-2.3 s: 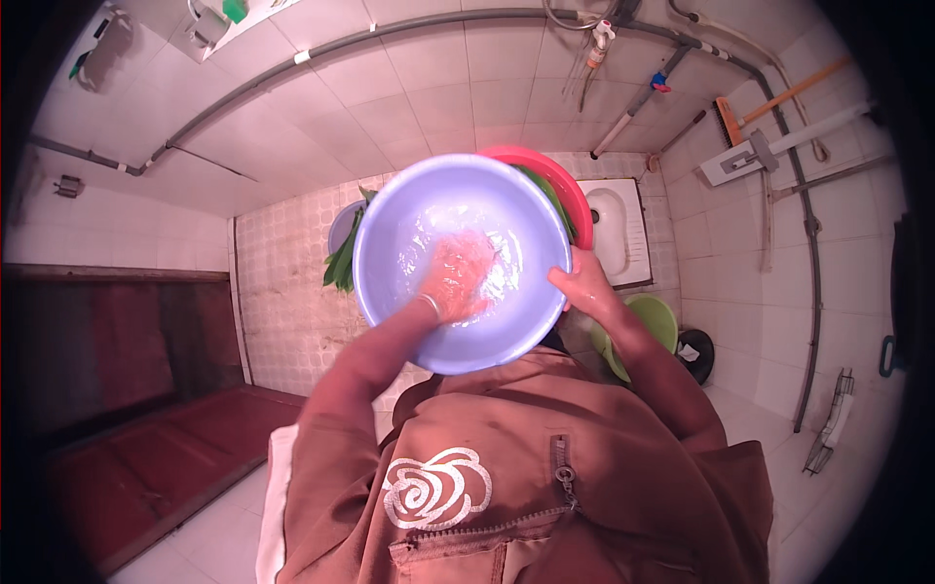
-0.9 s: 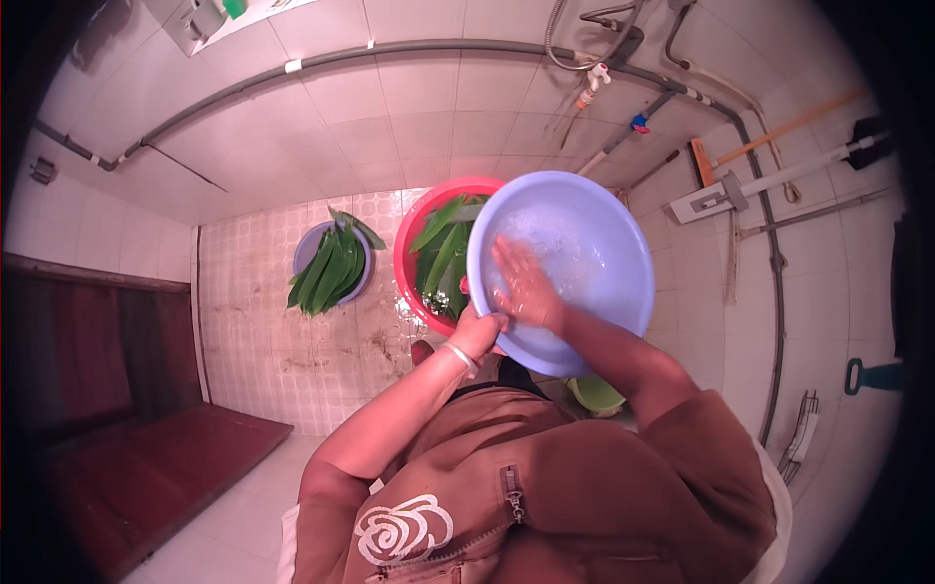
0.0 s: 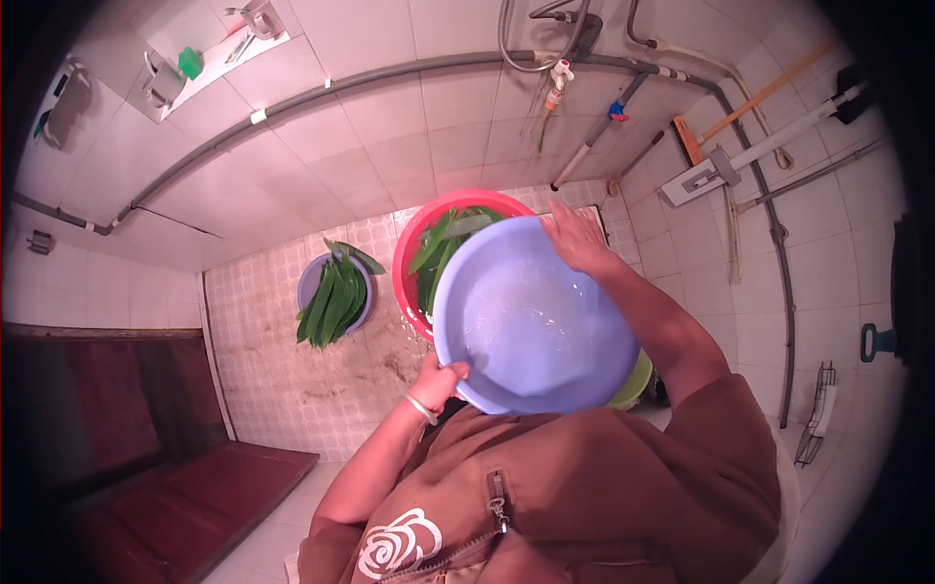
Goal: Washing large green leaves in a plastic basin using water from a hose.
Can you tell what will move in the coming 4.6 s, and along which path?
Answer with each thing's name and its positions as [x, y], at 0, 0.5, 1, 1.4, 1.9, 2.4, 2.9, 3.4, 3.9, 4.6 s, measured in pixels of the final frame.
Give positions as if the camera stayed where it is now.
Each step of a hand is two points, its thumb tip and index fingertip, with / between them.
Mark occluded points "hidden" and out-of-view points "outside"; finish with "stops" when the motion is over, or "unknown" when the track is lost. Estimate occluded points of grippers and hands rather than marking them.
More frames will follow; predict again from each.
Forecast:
large lavender plastic basin: [536, 317] [518, 295] [527, 230] [553, 241] [589, 242] [648, 270] [660, 236] [591, 233] [543, 187] [528, 191]
left hand: [467, 367]/[470, 363] [445, 358]/[447, 351] [537, 309]/[517, 291] [507, 275]/[499, 242] [592, 295]/[619, 273] [641, 281]/[633, 260] [527, 282]/[515, 260] [554, 101]/[575, 71] [546, 75]/[548, 72] [560, 71]/[544, 66]
right hand: [537, 221]/[542, 198] [599, 304]/[590, 299] [569, 309]/[563, 298] [595, 314]/[586, 301] [629, 312]/[620, 303] [664, 318]/[661, 312] [673, 264]/[694, 255] [618, 264]/[611, 264] [563, 217]/[561, 216] [547, 225]/[546, 221]

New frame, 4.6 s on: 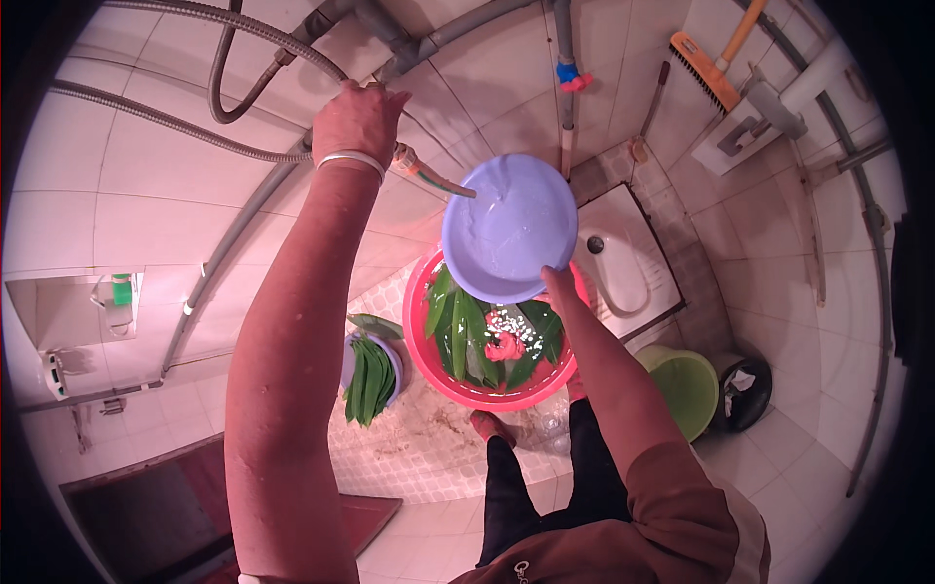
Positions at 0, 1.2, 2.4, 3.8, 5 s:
large lavender plastic basin: [510, 229] [534, 270] [395, 446] [437, 467] [368, 478]
left hand: [399, 100]/[379, 104] [451, 329]/[420, 318] [407, 501]/[411, 487] [405, 501]/[410, 494] [400, 429]/[360, 416]
right hand: [542, 272]/[547, 258] [577, 314]/[574, 305] [408, 414]/[383, 384] [349, 425]/[340, 408] [438, 511]/[437, 495]

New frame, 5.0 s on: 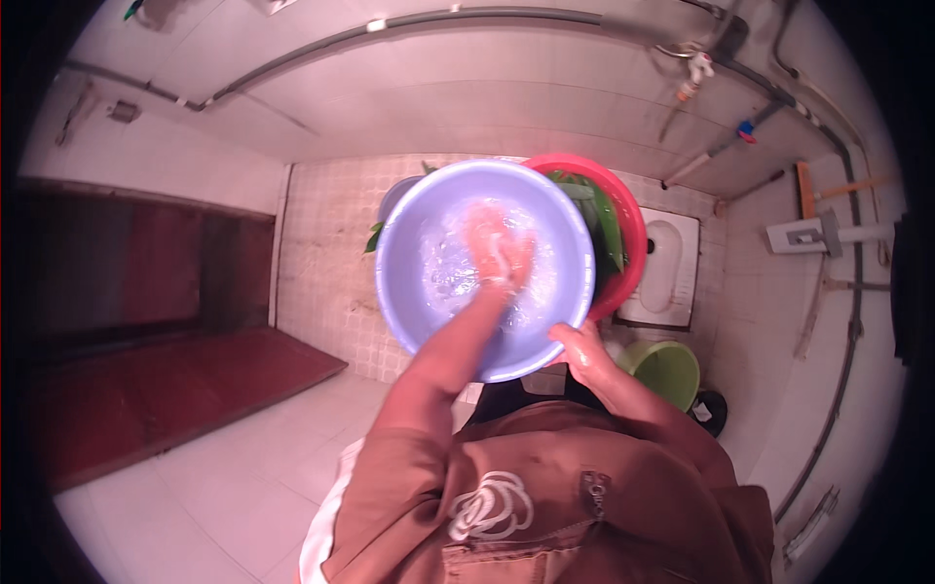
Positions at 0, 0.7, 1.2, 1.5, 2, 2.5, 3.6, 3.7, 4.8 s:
large lavender plastic basin: [485, 270] [551, 259] [553, 239] [609, 251] [607, 244] [573, 234] [590, 212] [615, 218] [691, 262]
left hand: [532, 245]/[502, 212] [569, 285]/[557, 246] [518, 306]/[524, 301] [573, 314]/[578, 309] [563, 303]/[566, 291] [533, 289]/[537, 283] [545, 284]/[546, 280] [555, 289]/[557, 284] [638, 279]/[638, 279]
right hand: [557, 329]/[549, 318] [620, 312]/[612, 291] [634, 254]/[637, 228] [581, 242]/[587, 205] [604, 245]/[596, 212] [613, 276]/[615, 251] [595, 235]/[606, 197] [584, 201]/[599, 168] [703, 333]/[695, 326]

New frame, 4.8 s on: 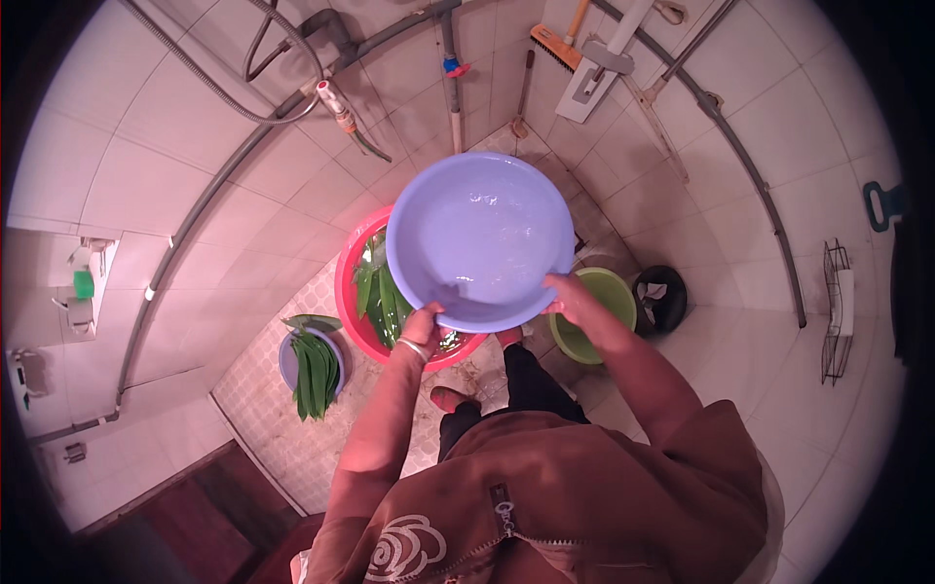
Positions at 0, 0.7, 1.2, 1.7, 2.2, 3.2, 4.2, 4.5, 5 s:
large lavender plastic basin: [481, 241] [572, 208] [608, 200] [416, 308] [302, 495] [202, 510] [165, 521] [155, 508] [154, 495]
left hand: [446, 304]/[451, 301] [408, 479]/[415, 489] [433, 479]/[427, 484] [396, 409]/[406, 406] [345, 512]/[346, 508] [232, 537]/[236, 535] [191, 551]/[188, 552] [180, 539]/[179, 539] [171, 533]/[170, 529]
right hand: [548, 280]/[541, 277] [595, 210]/[602, 214] [624, 189]/[631, 178] [479, 296]/[478, 292] [289, 484]/[293, 469] [212, 495]/[217, 486] [168, 507]/[165, 503] [159, 494]/[157, 489] [150, 467]/[159, 462]

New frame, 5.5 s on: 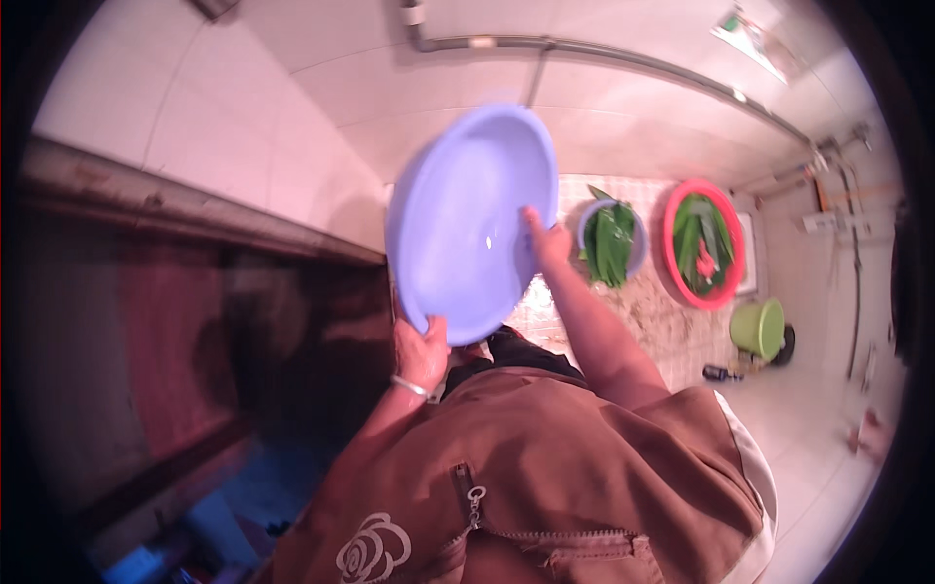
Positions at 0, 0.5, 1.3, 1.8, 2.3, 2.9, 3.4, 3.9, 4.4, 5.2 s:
large lavender plastic basin: [472, 223] [633, 211] [781, 279] [803, 282] [801, 288] [776, 235] [762, 214] [781, 209] [773, 213] [776, 239]
left hand: [437, 311]/[432, 303] [589, 288]/[582, 274] [754, 312]/[750, 308] [788, 235]/[778, 229] [779, 274]/[771, 271] [767, 255]/[766, 256] [761, 238]/[761, 243] [775, 232]/[772, 232] [765, 232]/[764, 232] [773, 266]/[768, 263]
right hand: [522, 221]/[531, 239] [681, 227]/[684, 230] [753, 320]/[748, 318] [793, 324]/[787, 322] [796, 322]/[788, 321] [831, 231]/[825, 227] [819, 164]/[817, 156] [823, 166]/[817, 157] [820, 169]/[816, 160] [766, 268]/[761, 260]

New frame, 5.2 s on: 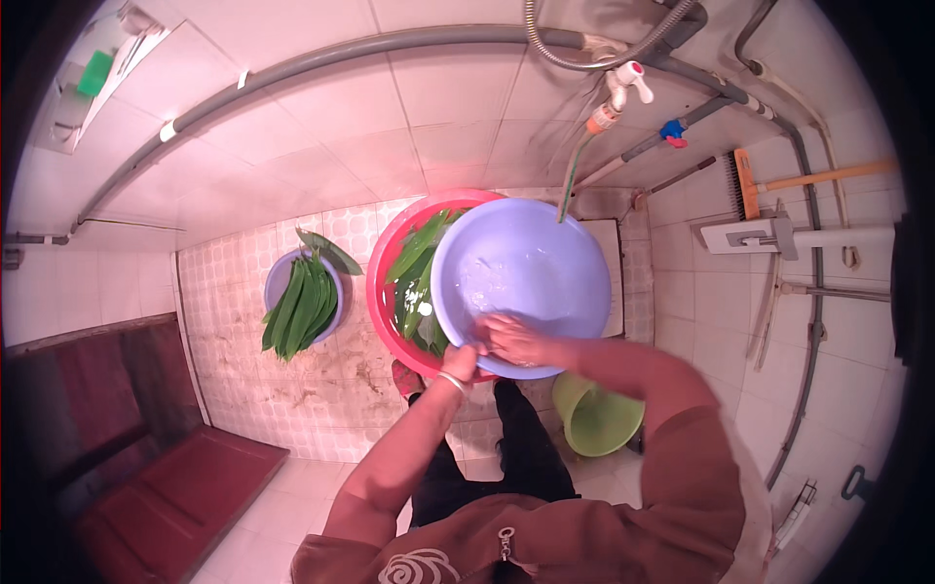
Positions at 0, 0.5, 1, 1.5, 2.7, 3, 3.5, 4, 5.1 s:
large lavender plastic basin: [522, 288] [486, 272] [523, 277] [536, 326] [509, 290] [463, 324] [600, 342] [692, 313] [230, 412]
left hand: [485, 349]/[486, 340] [458, 346]/[459, 336] [465, 355]/[465, 346] [454, 391]/[459, 378] [503, 393]/[510, 368] [518, 294]/[485, 240] [518, 324]/[517, 295] [349, 477]/[331, 465] [253, 461]/[268, 451]
right hand: [497, 344]/[485, 328] [446, 302]/[441, 281] [475, 286]/[475, 249] [438, 280]/[430, 264] [579, 385]/[575, 361] [538, 410]/[529, 389] [635, 408]/[629, 394] [703, 333]/[728, 325] [263, 421]/[275, 409]

